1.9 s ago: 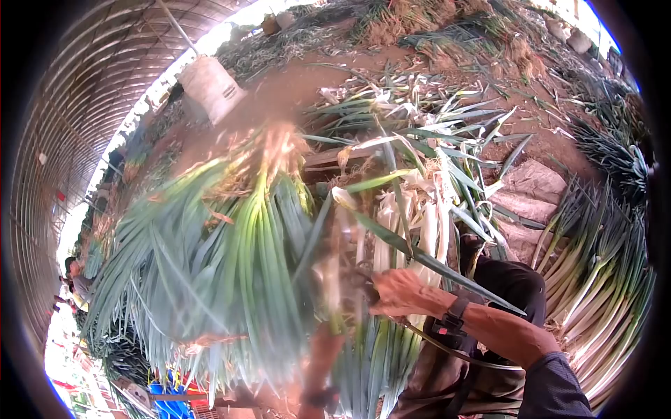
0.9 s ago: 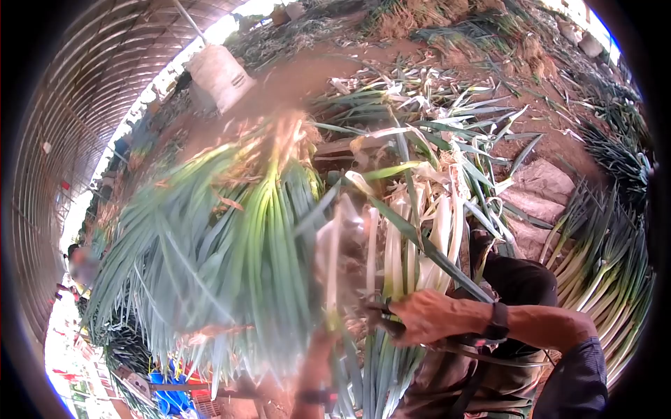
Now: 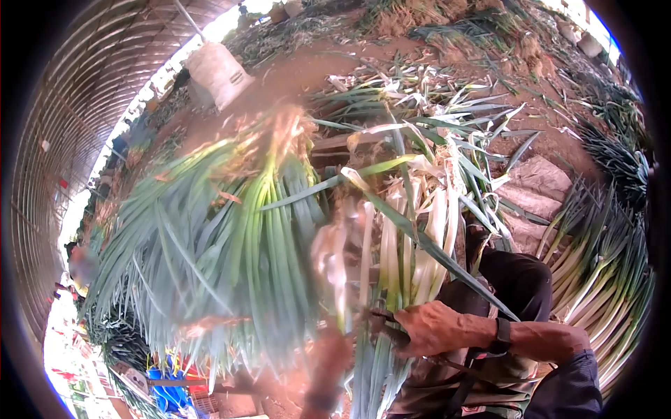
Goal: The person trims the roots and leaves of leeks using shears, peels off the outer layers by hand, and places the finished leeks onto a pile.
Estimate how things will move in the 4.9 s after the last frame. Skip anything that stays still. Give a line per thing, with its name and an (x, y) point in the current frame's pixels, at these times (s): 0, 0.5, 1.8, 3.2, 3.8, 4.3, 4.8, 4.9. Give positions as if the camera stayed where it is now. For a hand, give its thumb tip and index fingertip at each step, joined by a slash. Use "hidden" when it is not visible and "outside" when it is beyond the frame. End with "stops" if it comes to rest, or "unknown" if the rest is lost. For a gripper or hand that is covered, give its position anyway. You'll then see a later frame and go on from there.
dark metal shears: (384, 326) (378, 302) (423, 330) (481, 255) (478, 251) hidden hidden hidden
bunch of leeks: (338, 285) (341, 282) (346, 266) (387, 243) (359, 257) (394, 255) (387, 267) (389, 275)
left hand: (348, 334)/(330, 318) (359, 336)/(346, 327) (354, 301)/(349, 292) (399, 274)/(373, 259) (377, 292)/(355, 273) (376, 334)/(362, 303) (361, 362)/(355, 331) (350, 364)/(351, 335)
right hand: (396, 352)/(408, 326) (387, 331)/(399, 304) (441, 353)/(449, 330) (481, 279)/(500, 260) (473, 269)/(479, 247) (420, 232)/(407, 211) (415, 251)/(417, 247) (418, 231)/(420, 227)

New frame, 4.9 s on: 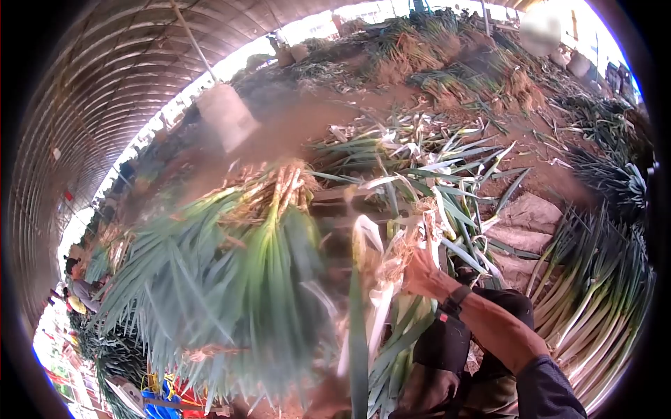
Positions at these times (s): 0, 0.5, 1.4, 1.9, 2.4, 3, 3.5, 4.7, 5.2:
bunch of leeks: (375, 314) (370, 333) (332, 334) (362, 342) (376, 355) (354, 390) (360, 369) (364, 370) (376, 367)
handful of leek outer leaves: hidden hidden (391, 303) (400, 328) (406, 233) (400, 117) hidden hidden hidden
left hand: (339, 392)/(342, 368) (346, 373)/(338, 351) (354, 330)/(327, 314) (353, 350)/(328, 331) (353, 345)/(327, 328) (354, 329)/(328, 313) (351, 327)/(325, 311) (369, 418)/(357, 404) (377, 415)/(356, 400)
right hand: (400, 276)/(403, 273) (405, 239)/(406, 240) (399, 302)/(371, 297) (379, 329)/(364, 334) (371, 323)/(362, 320) (394, 122)/(389, 116) (371, 293)/(378, 272) (374, 323)/(366, 305) (390, 315)/(373, 302)

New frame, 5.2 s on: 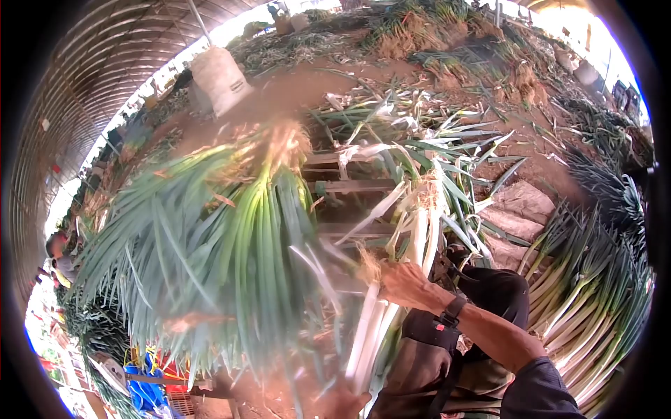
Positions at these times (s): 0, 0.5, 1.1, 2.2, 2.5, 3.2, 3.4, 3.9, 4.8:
bunch of leeks: (369, 340) (371, 354) (324, 347) (313, 342) (319, 345) (334, 316) (326, 321) (403, 289) (635, 198)
left hand: (367, 392)/(345, 375) (363, 407)/(344, 380) (330, 405)/(322, 384) (318, 417)/(318, 392) (316, 413)/(317, 387) (339, 387)/(339, 362) (333, 381)/(334, 361) (397, 332)/(388, 289) (332, 290)/(327, 274)
right hand: (388, 285)/(370, 269) (417, 217)/(419, 211) (373, 288)/(370, 271) (363, 286)/(361, 241) (358, 279)/(360, 242) (421, 206)/(418, 210) (475, 185)/(461, 164) (405, 278)/(385, 269) unknown

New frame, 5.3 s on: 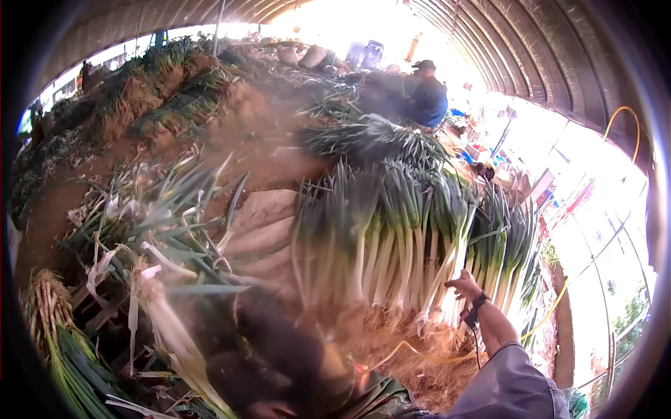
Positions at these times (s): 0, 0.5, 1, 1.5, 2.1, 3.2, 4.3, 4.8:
bunch of leeks: (178, 340) (178, 340) (180, 350) (183, 344) (178, 349) (165, 375) (173, 382) (171, 388)
left hand: outside/(152, 418) outside/(174, 413) (227, 408)/(212, 404) (226, 396)/(207, 393) (210, 403)/(199, 398) outside outside outside
right hand: (445, 282)/(456, 275) (439, 278)/(447, 260) (268, 308)/(253, 293) (243, 337)/(230, 327) (169, 334)/(177, 329) (151, 381)/(149, 381) (148, 389)/(148, 387) (149, 388)/(150, 385)

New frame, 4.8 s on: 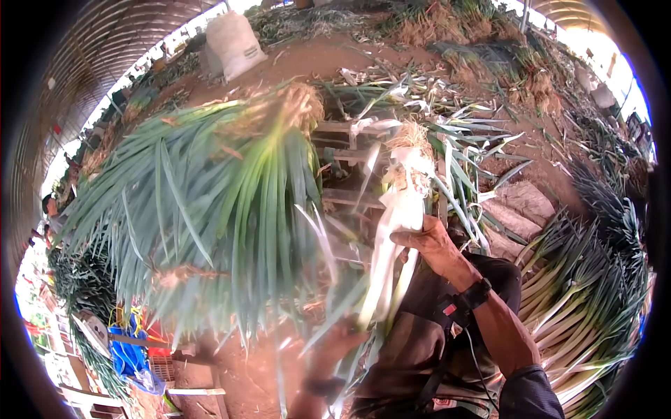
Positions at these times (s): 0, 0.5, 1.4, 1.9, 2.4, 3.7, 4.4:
bunch of leeks: (388, 251) (379, 236) (372, 250) (383, 265) (322, 273) (328, 246) (320, 299)
left hand: (362, 334)/(358, 313) (355, 305)/(355, 296) (368, 299)/(350, 278) (350, 335)/(350, 314) (318, 339)/(309, 322) (324, 327)/(323, 320) (343, 332)/(337, 328)
right hand: (395, 236)/(396, 235) (391, 234)/(394, 223) (388, 226)/(387, 190) (449, 118)/(448, 126) (459, 140)/(457, 144) (386, 225)/(371, 195) (422, 138)/(423, 141)

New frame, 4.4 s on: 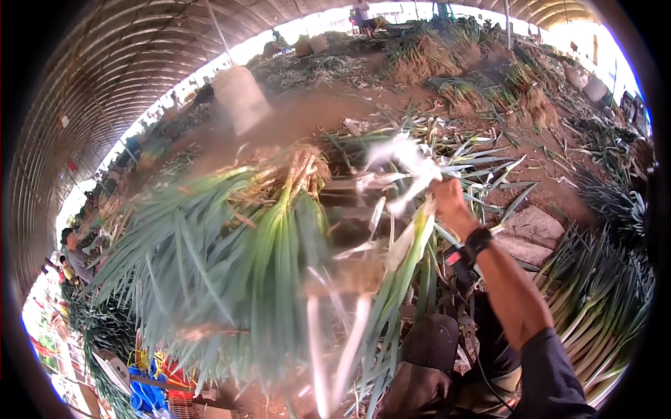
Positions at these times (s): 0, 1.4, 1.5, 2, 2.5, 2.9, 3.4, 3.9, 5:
bunch of leeks: (333, 351) (357, 325) (365, 326) (372, 335) (371, 334) (388, 332) (359, 328) (420, 302) hidden
left hand: (355, 379)/(350, 376) (350, 382)/(343, 371) (351, 382)/(345, 371) (354, 384)/(349, 371) (353, 388)/(350, 373) (361, 395)/(359, 379) (357, 389)/(352, 371) (380, 376)/(385, 353) (362, 362)/(365, 350)
right hand: (419, 196)/(419, 198) (400, 244)/(390, 250) (405, 243)/(396, 240) (453, 194)/(448, 204) (409, 257)/(409, 242) (429, 246)/(419, 236) (430, 266)/(423, 250) (413, 316)/(387, 319) unknown

